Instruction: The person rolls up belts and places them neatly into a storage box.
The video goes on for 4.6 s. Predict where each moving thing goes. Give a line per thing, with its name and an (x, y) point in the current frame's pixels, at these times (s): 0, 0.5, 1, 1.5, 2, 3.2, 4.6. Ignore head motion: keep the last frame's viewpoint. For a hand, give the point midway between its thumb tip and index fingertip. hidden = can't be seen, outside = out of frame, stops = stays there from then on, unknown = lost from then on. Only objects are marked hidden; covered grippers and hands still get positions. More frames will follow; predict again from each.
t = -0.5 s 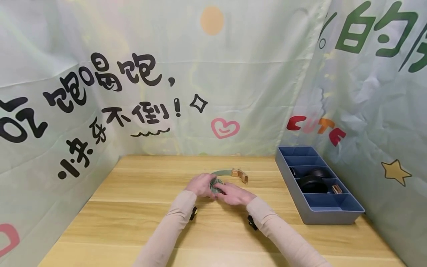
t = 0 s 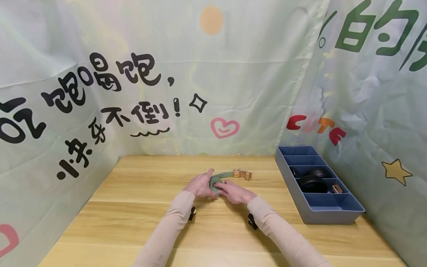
green belt with gold buckle: (216, 183) (215, 183) (216, 183) (215, 184) (215, 186) (216, 182) (287, 180)
left hand: (219, 184) (219, 186) (222, 184) (222, 182) (220, 180) (221, 188) (283, 176)
right hand: (219, 189) (221, 181) (225, 181) (227, 183) (226, 183) (226, 187) (295, 182)

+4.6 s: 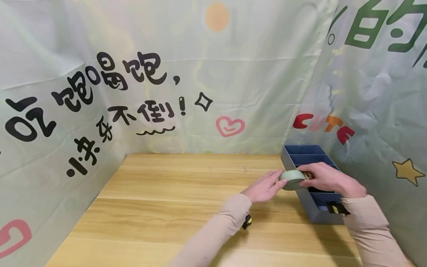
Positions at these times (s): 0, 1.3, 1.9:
green belt with gold buckle: (294, 179) (325, 201) (326, 200)
left hand: (289, 175) (314, 206) (308, 202)
right hand: (301, 182) (337, 206) (321, 185)

